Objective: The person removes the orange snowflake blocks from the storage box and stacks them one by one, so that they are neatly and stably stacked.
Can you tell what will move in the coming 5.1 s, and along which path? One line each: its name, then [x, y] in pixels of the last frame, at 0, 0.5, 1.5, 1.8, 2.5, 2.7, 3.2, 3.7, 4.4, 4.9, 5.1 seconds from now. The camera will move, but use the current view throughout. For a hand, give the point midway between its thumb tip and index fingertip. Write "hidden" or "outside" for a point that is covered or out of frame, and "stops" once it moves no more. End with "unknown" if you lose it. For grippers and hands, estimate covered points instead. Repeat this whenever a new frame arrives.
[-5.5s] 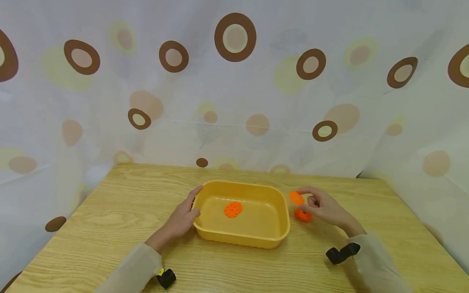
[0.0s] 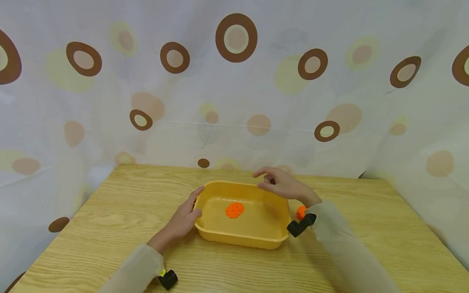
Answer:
orange snowflake block: [233, 212] [233, 212] [233, 212] [233, 212] [233, 212] [233, 212] [233, 212] [234, 211] [236, 207] [238, 198] [238, 198]
right hand: [260, 181] [250, 181] [242, 189] [242, 198] [239, 207] [239, 209] [239, 210] [239, 210] [240, 205] [241, 197] [240, 197]

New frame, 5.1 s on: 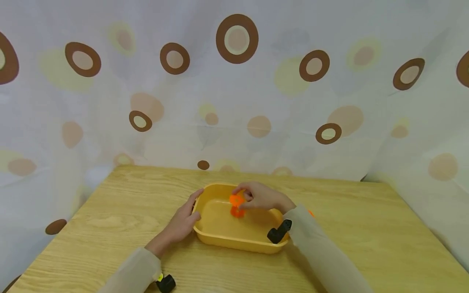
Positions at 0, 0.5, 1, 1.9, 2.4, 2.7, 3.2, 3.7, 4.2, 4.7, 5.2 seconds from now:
orange snowflake block: [237, 200] [242, 195] [256, 193] [281, 190] [294, 190] [301, 193] [307, 208] [308, 212] [307, 214] stops
right hand: [240, 199] [244, 195] [257, 192] [282, 189] [296, 190] [302, 193] [307, 204] [310, 209] [309, 210] [309, 207] [307, 205]

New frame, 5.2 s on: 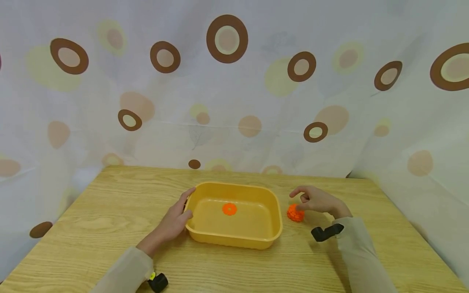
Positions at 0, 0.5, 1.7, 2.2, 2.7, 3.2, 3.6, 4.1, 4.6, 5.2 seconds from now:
right hand: [297, 201] [293, 197] [275, 186] [268, 182] [262, 182] [253, 181] [247, 183] [240, 190] [236, 197] [234, 205]

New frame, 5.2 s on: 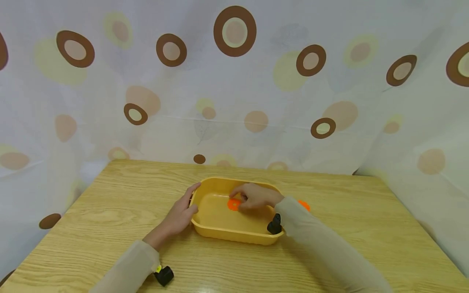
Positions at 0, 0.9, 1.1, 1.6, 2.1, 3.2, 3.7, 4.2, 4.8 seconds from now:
orange snowflake block: [234, 204] [237, 209] [237, 209] [237, 211] [237, 202] [242, 188] [254, 183] [268, 184] [280, 178]
right hand: [240, 201] [243, 207] [244, 208] [246, 206] [246, 201] [252, 189] [264, 184] [275, 184] [286, 180]

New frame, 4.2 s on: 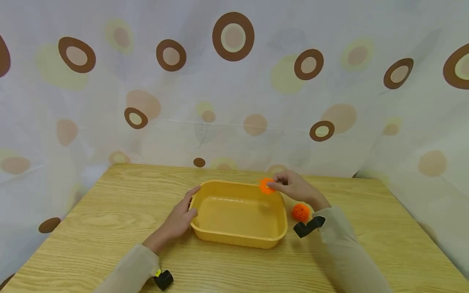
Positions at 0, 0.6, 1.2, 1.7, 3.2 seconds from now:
orange snowflake block: [267, 186] [280, 181] [294, 193] [300, 203] [301, 208]
right hand: [274, 187] [286, 183] [299, 193] [304, 202] [305, 197]

